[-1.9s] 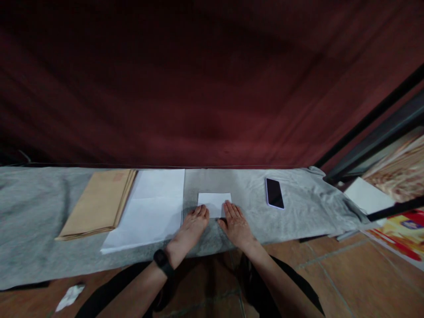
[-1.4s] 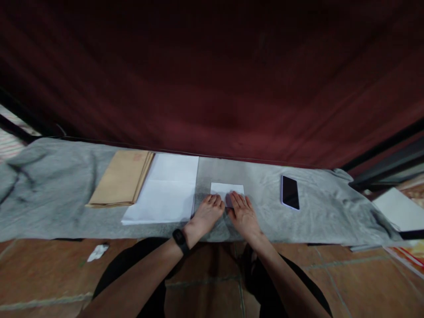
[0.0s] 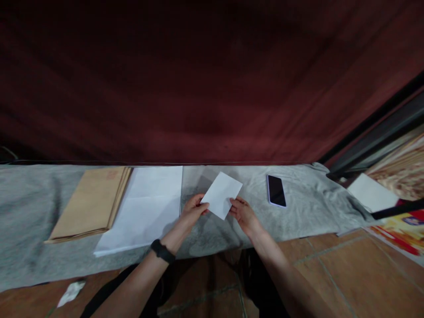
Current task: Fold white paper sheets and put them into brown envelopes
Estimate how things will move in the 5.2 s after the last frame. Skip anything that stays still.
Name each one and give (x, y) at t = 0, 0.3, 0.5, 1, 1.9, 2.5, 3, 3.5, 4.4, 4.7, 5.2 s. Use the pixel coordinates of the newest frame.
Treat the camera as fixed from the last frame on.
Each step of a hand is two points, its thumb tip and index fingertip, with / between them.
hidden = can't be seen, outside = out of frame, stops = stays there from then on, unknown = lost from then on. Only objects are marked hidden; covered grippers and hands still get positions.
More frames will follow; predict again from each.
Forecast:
left hand: (210, 205)/(211, 200) (207, 204)/(209, 199) (206, 198)/(205, 189) (208, 203)/(205, 185) (208, 202)/(210, 183) (206, 202)/(207, 189) (205, 202)/(209, 191) (216, 206)/(216, 195) (214, 209)/(209, 194) (215, 209)/(209, 195) (115, 200)/(89, 195)
right hand: (230, 199)/(227, 198) (237, 197)/(239, 196) (234, 203)/(236, 203) (234, 207)/(236, 208) (217, 217)/(218, 202) (229, 211)/(232, 199) (220, 211)/(219, 198) (219, 212)/(217, 199) (237, 210)/(240, 198) (224, 211)/(223, 197) (221, 215)/(219, 201)

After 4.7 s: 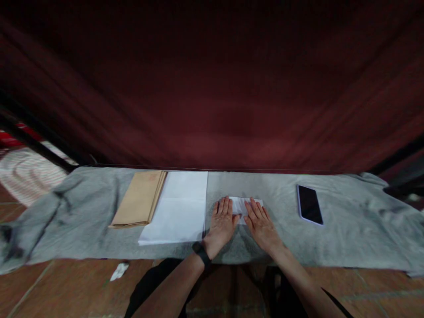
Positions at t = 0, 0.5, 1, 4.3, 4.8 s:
brown envelope: (138, 198) (138, 198) (136, 198) (229, 217) (226, 212)
left hand: (238, 216)/(232, 201) (154, 198)/(137, 193) (136, 206)/(113, 200) (237, 231)/(247, 205) (232, 226)/(241, 201)
right hand: (247, 219)/(246, 204) (244, 223)/(242, 209) (244, 223)/(242, 208) (246, 223)/(243, 217) (259, 208)/(260, 202)

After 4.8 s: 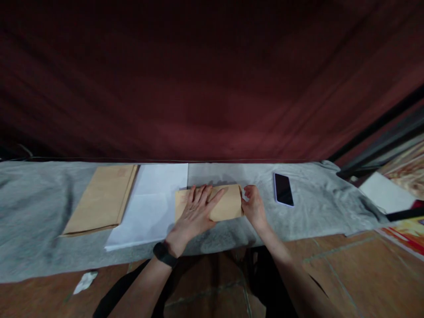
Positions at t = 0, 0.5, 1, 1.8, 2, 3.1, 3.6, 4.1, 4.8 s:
folded white paper sheet: hidden hidden (246, 195) (246, 195) (247, 198) (261, 182) (260, 191) (261, 189) hidden
brown envelope: (209, 204) (210, 206) (210, 207) (202, 203) (205, 202) (194, 199) (198, 198) (208, 202) (209, 203)
left hand: (215, 218)/(223, 192) (215, 219)/(224, 194) (216, 221)/(225, 195) (209, 215)/(212, 186) (211, 214)/(214, 186) (203, 213)/(203, 182) (207, 210)/(209, 183) (215, 215)/(219, 187) (217, 215)/(220, 188)
right hand: (241, 197)/(241, 192) (237, 202)/(231, 202) (235, 206)/(230, 202) (247, 192)/(244, 192) (240, 202)/(244, 197) (259, 188)/(260, 187) (248, 193)/(246, 197) (235, 197)/(235, 205) (233, 203)/(230, 205)

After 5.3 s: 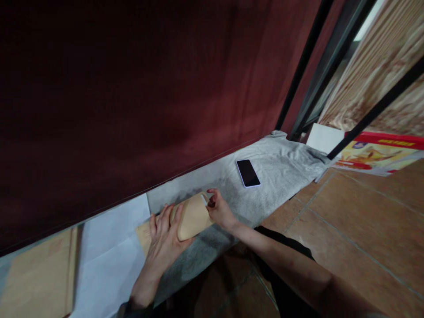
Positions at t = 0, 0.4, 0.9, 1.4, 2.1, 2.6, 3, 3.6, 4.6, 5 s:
brown envelope: (176, 224) (183, 199) (180, 203) (187, 199) (208, 206) stops
left hand: (191, 233)/(179, 207) (185, 222)/(167, 206) (199, 218)/(196, 215) (197, 224)/(194, 219) (208, 232)/(201, 227) (203, 217)/(204, 207) (210, 189)/(210, 180) (214, 196)/(217, 185) (225, 247)/(227, 227) (213, 245)/(216, 247)
right hand: (203, 209)/(206, 195) (208, 200)/(208, 200) (203, 208)/(203, 206) (210, 204)/(211, 202) (205, 217)/(199, 204) (204, 221)/(198, 206) (202, 223)/(199, 210) (217, 213)/(213, 218) (221, 199)/(217, 202) (219, 204)/(214, 206)

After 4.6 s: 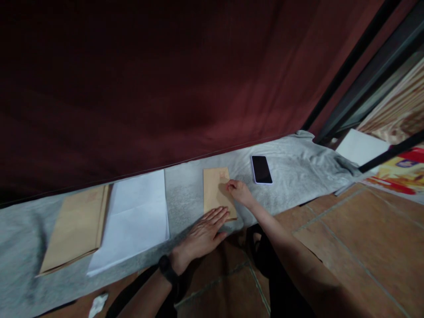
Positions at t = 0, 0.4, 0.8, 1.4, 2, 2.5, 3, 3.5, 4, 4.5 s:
left hand: (225, 232)/(231, 214) (215, 227)/(218, 229) (212, 221)/(217, 214) (212, 215)/(218, 211) (214, 212)/(219, 202) (214, 213)/(217, 206) (201, 210)/(210, 208) (205, 207)/(211, 201) (208, 211)/(212, 201) (208, 212)/(212, 202)
right hand: (229, 188)/(225, 191) (226, 193)/(222, 193) (224, 218)/(216, 197) (222, 202)/(216, 196) (217, 182)/(218, 171) (209, 196)/(206, 185) (209, 220)/(205, 202) (213, 223)/(205, 218) (223, 190)/(223, 178) (219, 208)/(220, 191)

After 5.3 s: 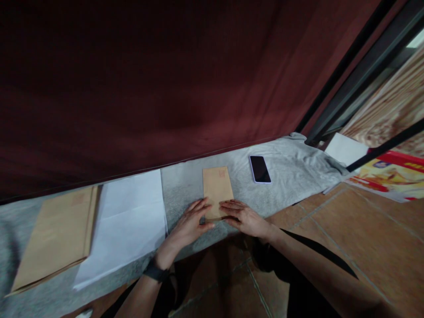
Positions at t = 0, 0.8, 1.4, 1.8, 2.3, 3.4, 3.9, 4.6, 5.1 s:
brown envelope: (219, 192) (219, 192) (218, 193) (219, 193) (216, 185) (210, 189) stops
left hand: (211, 225)/(213, 208) (206, 215)/(212, 207) (206, 215)/(203, 200) (208, 217)/(205, 213) (217, 203)/(213, 204) (214, 211)/(208, 214) (206, 193)/(208, 185) (218, 186)/(221, 176) (226, 210)/(230, 196)
right hand: (226, 222)/(218, 210) (216, 241)/(210, 220) (234, 230)/(227, 218) (230, 223)/(229, 220) (230, 208)/(226, 205) (218, 216)/(213, 200) (214, 226)/(212, 203) (222, 206)/(215, 205) (231, 186)/(229, 196)

